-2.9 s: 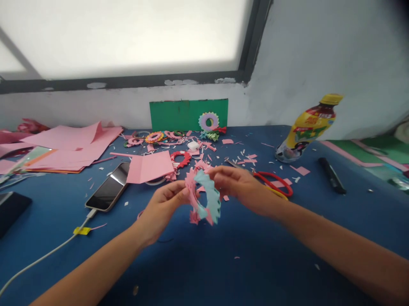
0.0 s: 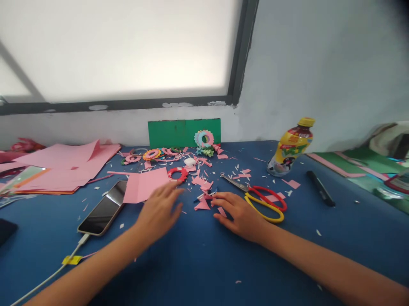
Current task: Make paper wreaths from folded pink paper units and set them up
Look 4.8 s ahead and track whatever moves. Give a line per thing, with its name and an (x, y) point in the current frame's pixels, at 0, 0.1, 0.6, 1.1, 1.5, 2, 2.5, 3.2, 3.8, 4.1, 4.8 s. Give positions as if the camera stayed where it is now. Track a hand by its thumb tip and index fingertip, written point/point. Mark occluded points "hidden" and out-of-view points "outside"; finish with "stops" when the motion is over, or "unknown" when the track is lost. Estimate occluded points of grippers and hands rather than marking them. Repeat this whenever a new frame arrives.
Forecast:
red and pink paper wreath: (178, 175) (178, 175) (178, 174) (178, 172) (199, 170) (211, 228) (210, 223) (206, 230) (208, 225) (209, 214) (208, 212)
left hand: (182, 205)/(186, 192) (168, 196)/(171, 185) (177, 171)/(175, 167) (179, 162)/(177, 161) (194, 168)/(190, 163) (202, 222)/(197, 207) (198, 219)/(191, 207) (201, 225)/(194, 219) (199, 222)/(196, 214) (203, 231)/(206, 226) (174, 204)/(171, 200)
right hand: (218, 215)/(211, 205) (218, 213)/(211, 204) (219, 212)/(212, 205) (222, 212)/(214, 208) (228, 194)/(225, 174) (232, 233)/(224, 229) (231, 229)/(225, 226) (224, 240)/(215, 232) (225, 230)/(219, 225) (227, 220)/(220, 216) (220, 213)/(220, 206)

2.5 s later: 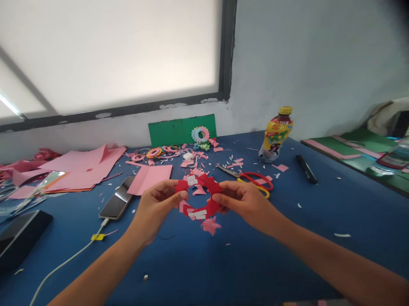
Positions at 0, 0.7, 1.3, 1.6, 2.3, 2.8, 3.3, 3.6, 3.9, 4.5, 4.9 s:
red and pink paper wreath: (199, 196) (196, 202) (198, 200) (200, 193) (202, 195) (190, 201) (187, 201) (185, 202) (184, 204) (169, 215) (176, 213)
left hand: (188, 192)/(183, 186) (190, 196)/(186, 194) (190, 196)/(189, 192) (193, 202)/(198, 201) (174, 190)/(172, 188) (186, 193)/(185, 191) (183, 197)/(180, 194) (185, 197)/(184, 193) (182, 195)/(182, 199) (175, 198)/(179, 197) (168, 194)/(181, 187)
right hand: (211, 197)/(210, 198) (208, 206)/(203, 203) (209, 201)/(207, 200) (212, 194)/(209, 194) (212, 193)/(212, 189) (205, 192)/(203, 197) (200, 193)/(193, 191) (194, 202)/(191, 199) (194, 188)/(192, 187) (186, 198)/(183, 197) (190, 192)/(183, 191)

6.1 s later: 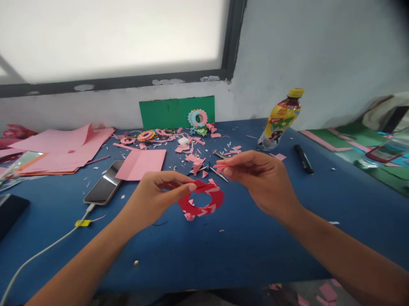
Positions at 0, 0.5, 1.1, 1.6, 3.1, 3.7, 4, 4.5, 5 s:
small folded pink paper unit: (220, 167) (206, 176) (205, 180) (207, 187) (202, 190) (211, 215) (212, 219) stops
left hand: (197, 186)/(197, 187) (199, 191)/(201, 193) (197, 189)/(199, 190) (197, 190)/(199, 191) (198, 198)/(195, 195) (192, 221)/(200, 220) (184, 221)/(201, 222) (186, 221)/(199, 228) (188, 223)/(206, 222)
right hand: (221, 171)/(226, 165) (209, 178)/(212, 176) (208, 182)/(207, 179) (208, 188)/(206, 187) (204, 198)/(198, 191) (216, 205)/(210, 217) (219, 208)/(210, 221) (214, 207)/(211, 224) (210, 207)/(207, 220)

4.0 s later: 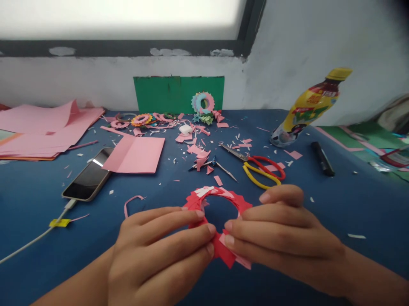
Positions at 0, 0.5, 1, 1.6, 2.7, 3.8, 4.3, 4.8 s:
red and pink paper wreath: (217, 218) (219, 220) (215, 216) (214, 208) (212, 207) (221, 217) (223, 227) (224, 223)
small folded pink paper unit: (235, 252) (236, 258) (232, 252) (222, 225) (209, 184) (229, 241) (233, 263) (233, 265)
left hand: (195, 264)/(215, 251) (198, 261)/(214, 262) (197, 256)/(224, 254) (193, 227)/(213, 232) (202, 197)/(207, 182) (208, 239)/(218, 244) (206, 267)/(222, 266) (203, 268)/(221, 265)
right hand: (249, 239)/(230, 251) (241, 237)/(232, 257) (230, 230)/(224, 250) (221, 216)/(207, 209) (217, 189)/(220, 185) (239, 247)/(248, 265) unknown

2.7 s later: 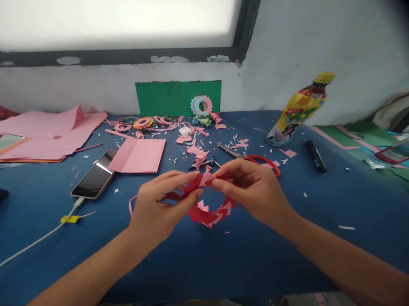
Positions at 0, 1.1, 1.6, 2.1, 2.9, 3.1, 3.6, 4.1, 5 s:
red and pink paper wreath: (209, 199) (215, 205) (217, 212) (218, 210) (211, 219) (210, 221) (212, 217) (218, 215) (209, 213)
small folded pink paper unit: (206, 178) (222, 224) (224, 239) (225, 242) (221, 253) (219, 259) (213, 254) (219, 249) (210, 195)
left hand: (200, 191)/(204, 177) (205, 224)/(213, 226) (202, 243)/(215, 243) (200, 243)/(215, 242) (201, 244)/(216, 250) (199, 245)/(214, 257) (205, 237)/(203, 259) (208, 267)/(211, 252) (194, 200)/(210, 189)
right hand: (213, 183)/(216, 180) (230, 228)/(236, 239) unknown

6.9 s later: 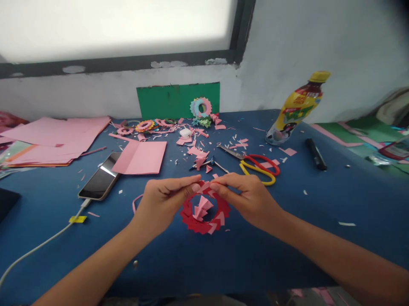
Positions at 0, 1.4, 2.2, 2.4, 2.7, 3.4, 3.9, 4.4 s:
red and pink paper wreath: (205, 207) (208, 185) (213, 189) (210, 189) (211, 191) (210, 189) stops
small folded pink paper unit: (200, 162) (200, 162) (200, 162) (200, 154) (205, 161) (208, 161) (207, 168) (214, 157)
left hand: (202, 186)/(203, 177) (199, 191)/(199, 186) (198, 193)/(201, 190) (197, 191)/(201, 183) (198, 190)/(202, 182) (198, 188)/(202, 181) (200, 189)/(203, 183) (200, 189)/(203, 179)
right hand: (212, 186)/(206, 192) (219, 173)/(215, 166) (199, 163)/(194, 163) (200, 153)/(199, 153) (210, 163)/(209, 159) (213, 167)/(210, 162) (212, 169)/(211, 168) (217, 160)/(215, 157)

